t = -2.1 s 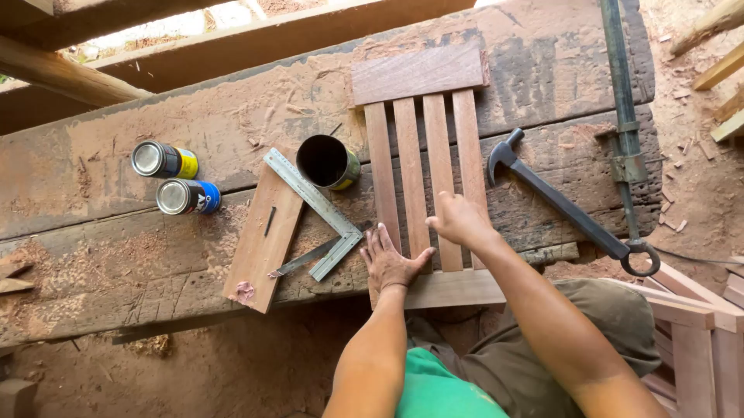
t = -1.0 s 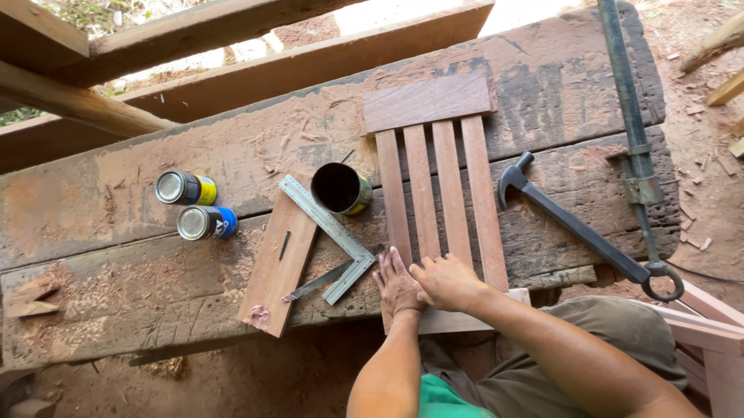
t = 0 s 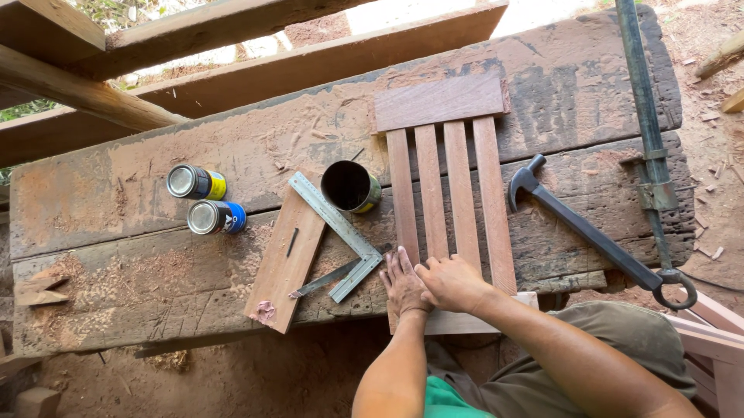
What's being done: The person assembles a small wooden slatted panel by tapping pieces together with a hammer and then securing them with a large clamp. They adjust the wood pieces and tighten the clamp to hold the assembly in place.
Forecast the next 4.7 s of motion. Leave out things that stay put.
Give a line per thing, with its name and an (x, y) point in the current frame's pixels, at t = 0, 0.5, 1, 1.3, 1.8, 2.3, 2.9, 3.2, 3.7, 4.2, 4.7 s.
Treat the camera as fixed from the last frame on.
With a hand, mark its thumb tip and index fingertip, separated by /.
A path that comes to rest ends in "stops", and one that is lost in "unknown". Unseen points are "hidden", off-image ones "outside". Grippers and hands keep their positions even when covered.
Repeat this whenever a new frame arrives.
left hand: (422, 272)/(400, 248) (424, 272)/(401, 248) (427, 272)/(401, 248) (425, 273)/(402, 248) (425, 273)/(403, 248) (425, 272)/(403, 248) (427, 273)/(403, 248) (425, 272)/(402, 248) (427, 273)/(403, 248) (425, 274)/(403, 247) (439, 275)/(402, 247)

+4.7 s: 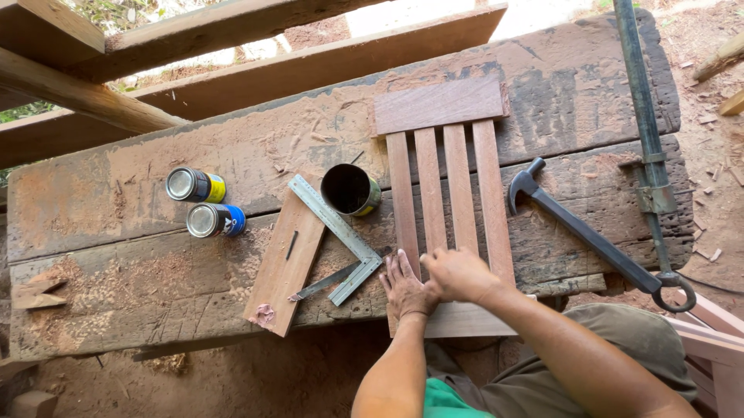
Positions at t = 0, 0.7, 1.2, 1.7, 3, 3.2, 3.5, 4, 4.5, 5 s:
wooden slatted panel: (446, 206) (452, 208) (456, 210) (457, 209) stops
black claw hammer: (573, 225) (580, 224) (560, 209) (513, 172) (492, 164) (489, 165) (473, 159) (462, 176) (471, 205) (470, 213)
left hand: (436, 278)/(400, 249) (459, 281)/(407, 251) (462, 279)/(410, 249) (463, 278)/(412, 249) (469, 278)/(417, 248) stops
right hand: (428, 288)/(433, 263) (588, 242)/(606, 228) (571, 212)/(561, 227) (511, 187)/(518, 199) (497, 194)/(502, 213) (502, 195)/(504, 220) (485, 196)/(490, 211) (480, 203)/(489, 222) (488, 236)/(493, 258) (491, 245)/(496, 266)

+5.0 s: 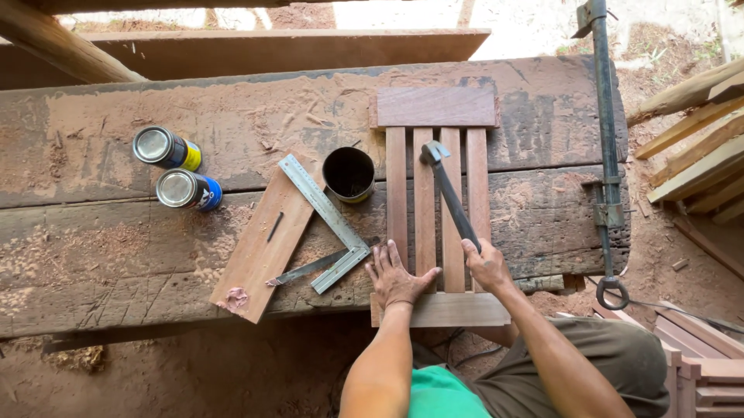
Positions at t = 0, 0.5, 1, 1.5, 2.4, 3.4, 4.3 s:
black claw hammer: (455, 208) (477, 200) (481, 198) (499, 197) (430, 195) (489, 219) (540, 196)
right hand: (464, 241)/(465, 261) (481, 232)/(476, 249) (489, 230)/(481, 245) (500, 226)/(490, 248) (437, 230)/(437, 244) (480, 251)/(473, 266) (501, 257)/(527, 251)

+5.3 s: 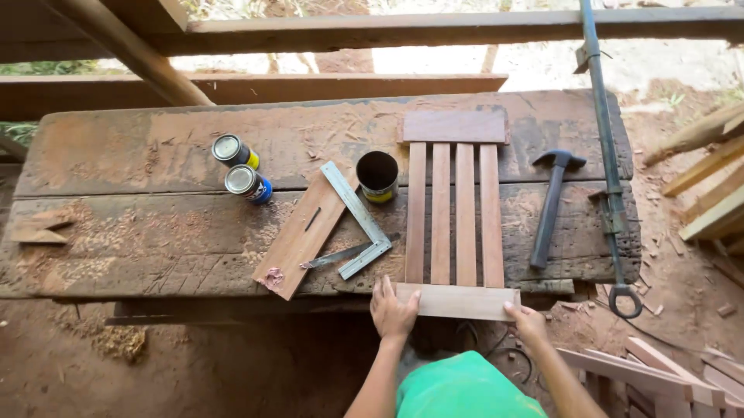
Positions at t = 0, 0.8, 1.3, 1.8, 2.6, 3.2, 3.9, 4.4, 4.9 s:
wooden slatted panel: (453, 210) (445, 190) (437, 201) (417, 202) (406, 197) (470, 196) (450, 222) (464, 217) (454, 217)
left hand: (417, 293)/(383, 278) (438, 300)/(416, 293) (429, 322)/(411, 283) (460, 323)/(430, 294) (445, 329)/(418, 290) (435, 325)/(432, 278) (409, 323)/(414, 322) (419, 312)/(415, 314) (414, 309)/(389, 321)
right hand: (511, 307)/(507, 308) (520, 329)/(522, 305) (471, 351)/(475, 310) (458, 278)/(448, 284) (434, 277)/(412, 283) (444, 279)/(414, 284) (502, 316)/(498, 318) (551, 301)/(558, 297) (539, 234)/(561, 222)

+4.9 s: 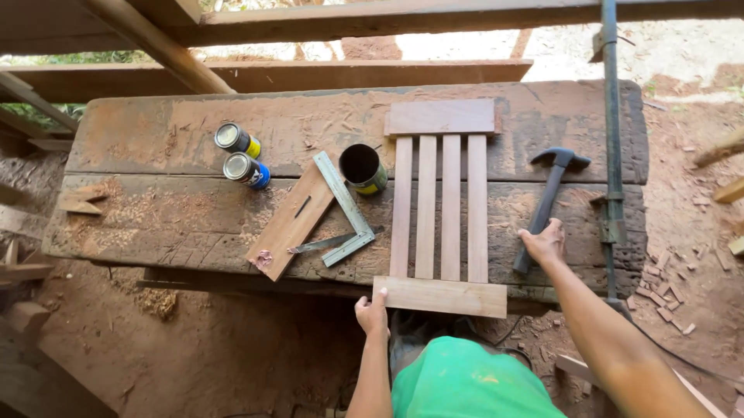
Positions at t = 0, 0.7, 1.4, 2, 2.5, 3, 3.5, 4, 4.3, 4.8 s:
black claw hammer: (544, 204) (442, 185) (433, 182) (430, 180) (416, 177) (464, 177) (483, 208) (491, 211) (480, 202) (460, 208)
left hand: (383, 288)/(363, 296) (436, 265)/(425, 237) (436, 263)/(426, 239) (432, 205)/(410, 188) stops
right hand: (522, 230)/(551, 221) (451, 197)/(444, 214) (434, 193)/(445, 201) (433, 193)/(439, 199) (413, 187)/(423, 196) (467, 192)/(461, 208) (479, 214)/(487, 228) (487, 218)/(493, 230) (471, 209)/(478, 222) (455, 212)/(464, 225)

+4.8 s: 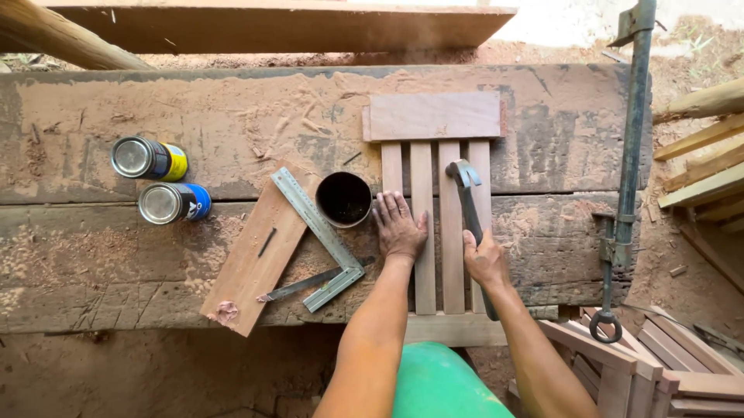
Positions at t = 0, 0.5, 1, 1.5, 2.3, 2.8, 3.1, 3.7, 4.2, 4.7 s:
black claw hammer: (473, 229) (518, 230) (546, 234) (552, 233) (544, 213) stops
left hand: (427, 213)/(397, 192) (426, 214)/(397, 192) (420, 211)/(394, 190) (435, 218)/(409, 192) (439, 264)/(416, 234) (435, 264)/(412, 222) (438, 266)/(412, 223) (442, 264)/(417, 226) (424, 252)/(417, 231) (423, 250)/(417, 232)
right hand: (468, 234)/(474, 243) (506, 249)/(514, 252) (527, 270)/(543, 260) (554, 269)/(549, 269) (517, 250)/(534, 245) (518, 250)/(533, 245) (518, 250)/(536, 245) stops

